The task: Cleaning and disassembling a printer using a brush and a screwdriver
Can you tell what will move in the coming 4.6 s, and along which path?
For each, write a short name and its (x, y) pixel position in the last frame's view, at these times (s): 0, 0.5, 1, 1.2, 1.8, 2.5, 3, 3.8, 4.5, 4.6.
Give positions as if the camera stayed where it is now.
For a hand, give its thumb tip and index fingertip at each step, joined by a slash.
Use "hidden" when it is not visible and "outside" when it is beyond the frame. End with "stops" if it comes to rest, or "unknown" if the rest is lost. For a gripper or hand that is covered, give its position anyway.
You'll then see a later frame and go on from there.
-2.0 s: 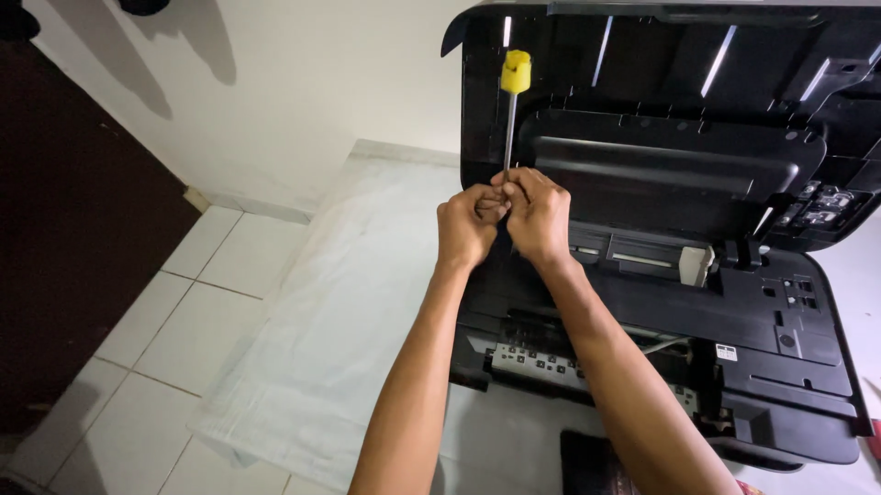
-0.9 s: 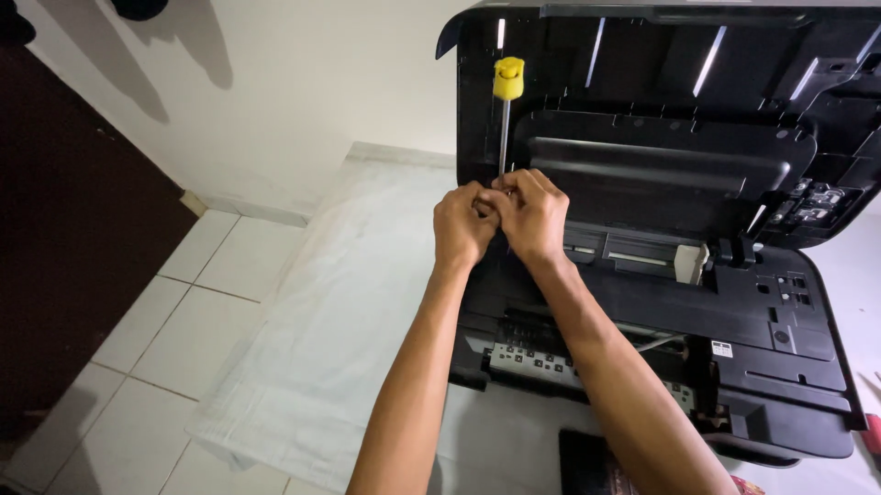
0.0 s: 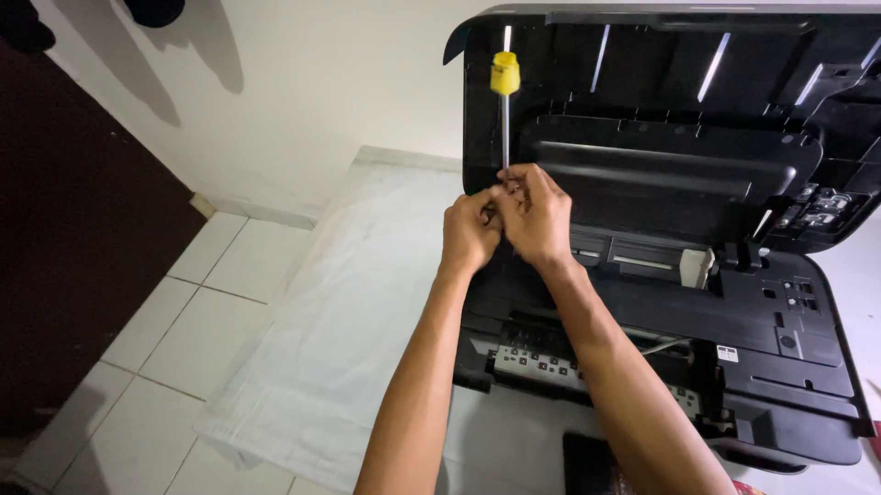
long yellow-handled screwdriver: (505, 140) (607, 133) (628, 134) (644, 137) (750, 197) outside outside outside outside outside
left hand: (502, 215)/(506, 203) (488, 212)/(503, 199) (499, 213)/(511, 198) (506, 214)/(517, 203) (538, 235)/(548, 220) outside outside (879, 464)/outside outside outside
right hand: (494, 187)/(501, 176) (550, 171)/(550, 163) (559, 168)/(563, 159) (550, 173)/(554, 167) (634, 213)/(636, 206) outside/(880, 365) outside outside/(879, 462) (871, 485)/(869, 467) (876, 485)/(872, 467)

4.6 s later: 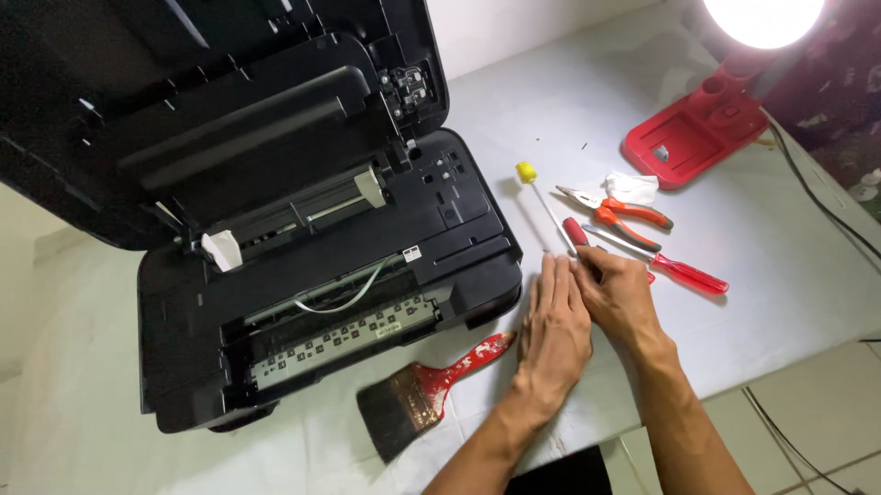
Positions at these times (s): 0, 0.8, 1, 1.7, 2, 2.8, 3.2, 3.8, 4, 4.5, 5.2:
long red-handled flat screwdriver: (663, 263) (663, 263) (663, 263) (661, 266) (662, 262) (590, 375) (540, 385) (537, 383) (538, 382) (527, 380) (522, 380)
left hand: (572, 315)/(569, 273) (573, 331)/(563, 279) (582, 347)/(575, 292) (593, 341)/(584, 297) (591, 344)/(588, 305) (447, 329)/(425, 309) (462, 323)/(435, 321) (454, 323)/(441, 321) (454, 323)/(440, 322) (454, 323)/(441, 323) (446, 323)/(442, 321)
right hand: (574, 266)/(569, 254) (576, 268)/(580, 253) (580, 265)/(583, 256) (667, 279)/(677, 261) (674, 273)/(677, 263) (606, 403)/(591, 361) (559, 411)/(539, 373) (553, 403)/(536, 370) (551, 407)/(537, 372) (545, 408)/(531, 366) (539, 404)/(526, 365)

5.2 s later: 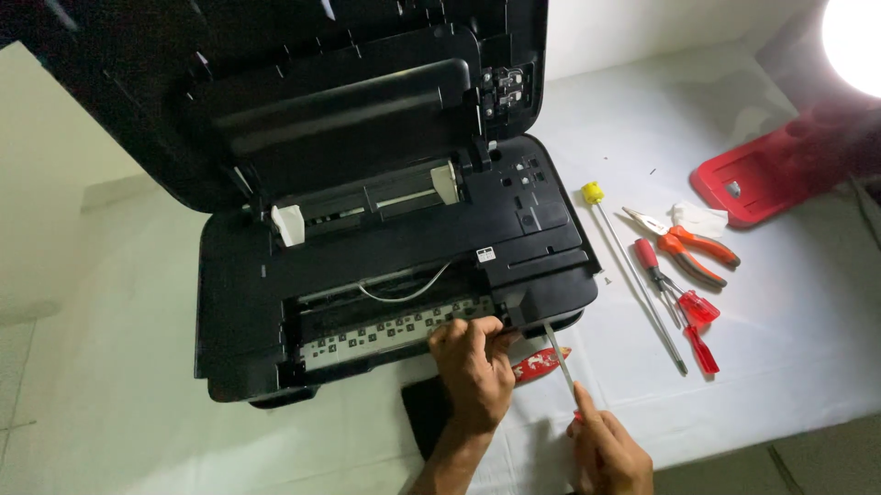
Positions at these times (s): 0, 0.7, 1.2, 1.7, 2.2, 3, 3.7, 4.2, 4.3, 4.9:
long red-handled flat screwdriver: (575, 400) (591, 395) (586, 399) (582, 389) (589, 370) (588, 370) (578, 391) (572, 396) (573, 399) (509, 426)
left hand: (502, 331)/(499, 329) (515, 330)/(505, 331) (513, 327)/(505, 334) (499, 319)/(499, 324) (523, 321)/(498, 323) (514, 318)/(499, 324) (515, 324)/(498, 323) (507, 321)/(496, 324) (510, 323)/(496, 326) (375, 364)/(372, 354)
right hand: (587, 427)/(579, 385) (599, 422)/(590, 379) (596, 415)/(584, 382) (596, 400)/(578, 372) (603, 398)/(587, 353) (589, 388)/(569, 348) (584, 409)/(569, 372) (576, 412)/(565, 369) (576, 419)/(567, 375) (522, 454)/(504, 410)

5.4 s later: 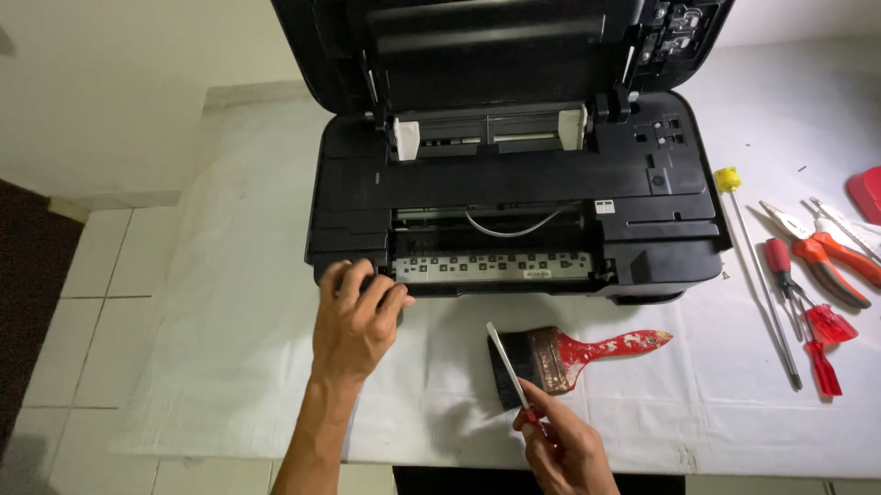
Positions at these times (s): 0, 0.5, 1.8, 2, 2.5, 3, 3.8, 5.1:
long red-handled flat screwdriver: (526, 406) (477, 402) (375, 384) (373, 386) (439, 394) (717, 376) (726, 359) (726, 359)
left hand: (413, 286)/(396, 294) (389, 286)/(398, 291) (370, 290)/(370, 302) (365, 305)/(370, 295) (359, 299)/(370, 297) (395, 285)/(403, 292) (363, 215)/(316, 149) (363, 195)/(321, 128)
right hand: (533, 428)/(516, 386) (473, 425)/(467, 395) (372, 382)/(366, 382) (372, 386)/(366, 382) (444, 416)/(436, 396) (712, 391)/(729, 367) (750, 323)/(753, 302) (696, 207)/(708, 163)

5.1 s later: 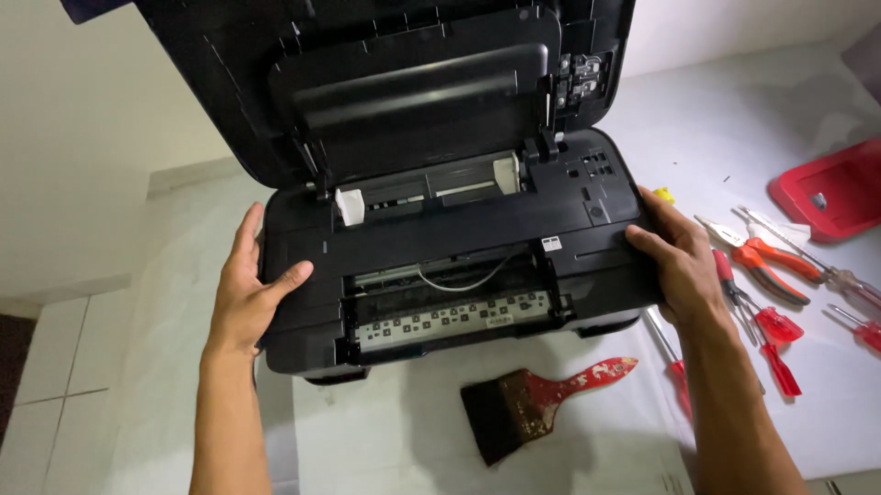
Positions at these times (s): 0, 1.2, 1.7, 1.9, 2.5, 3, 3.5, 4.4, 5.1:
small red and black screwdriver: (730, 285) (730, 285) (730, 285) (730, 285) (730, 285) (730, 285) (730, 285) (730, 285) (716, 263)
left hand: (309, 264)/(260, 203) (303, 266)/(257, 211) (309, 270)/(258, 211) (310, 268)/(256, 213) (694, 376)/(704, 339) (726, 347)/(742, 324) (733, 382)/(725, 367) (740, 372)/(727, 358) (727, 376)/(727, 367)
right hand: (629, 231)/(634, 187) (629, 236)/(641, 188) (621, 238)/(642, 188) (632, 242)/(650, 199) (709, 336)/(708, 308) (768, 365)/(767, 354) (809, 363)/(815, 355) (754, 359)/(760, 353) (709, 259)/(737, 268)

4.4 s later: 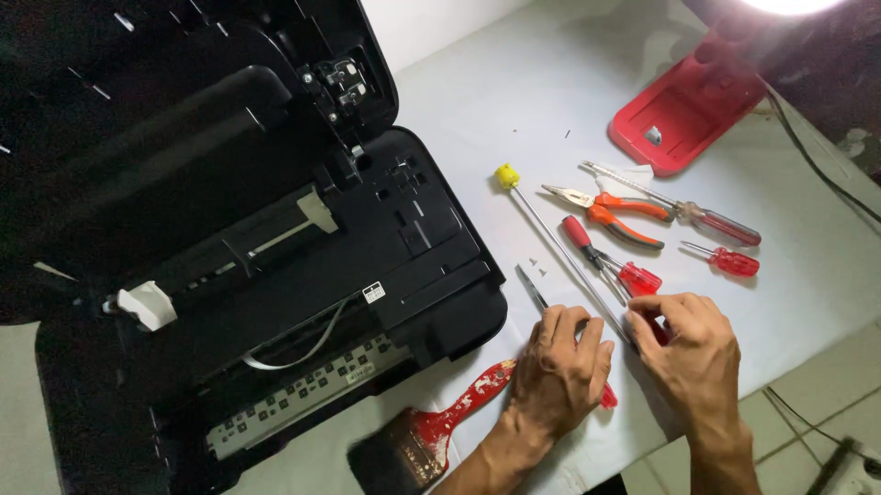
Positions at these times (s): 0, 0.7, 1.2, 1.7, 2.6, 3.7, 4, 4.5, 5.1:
small red and black screwdriver: (589, 250) (580, 223) (482, 228) (392, 169) (398, 156) (371, 166) (373, 147) (369, 126) (351, 129)
left hand: (611, 345)/(597, 333) (598, 355)/(596, 347) (449, 250)/(456, 195) (330, 148)/(322, 127) (359, 123)/(345, 108) (350, 121)/(346, 108) (348, 123)/(351, 108) (352, 124)/(357, 110) (368, 116)/(382, 131)
right hand: (631, 314)/(634, 307) (574, 220)/(602, 221) (526, 259)/(550, 243) (398, 178)/(391, 182) (401, 166)/(397, 160) (382, 157)/(378, 180) (371, 146)/(365, 152) (396, 164)/(375, 130) (356, 170)/(375, 148)

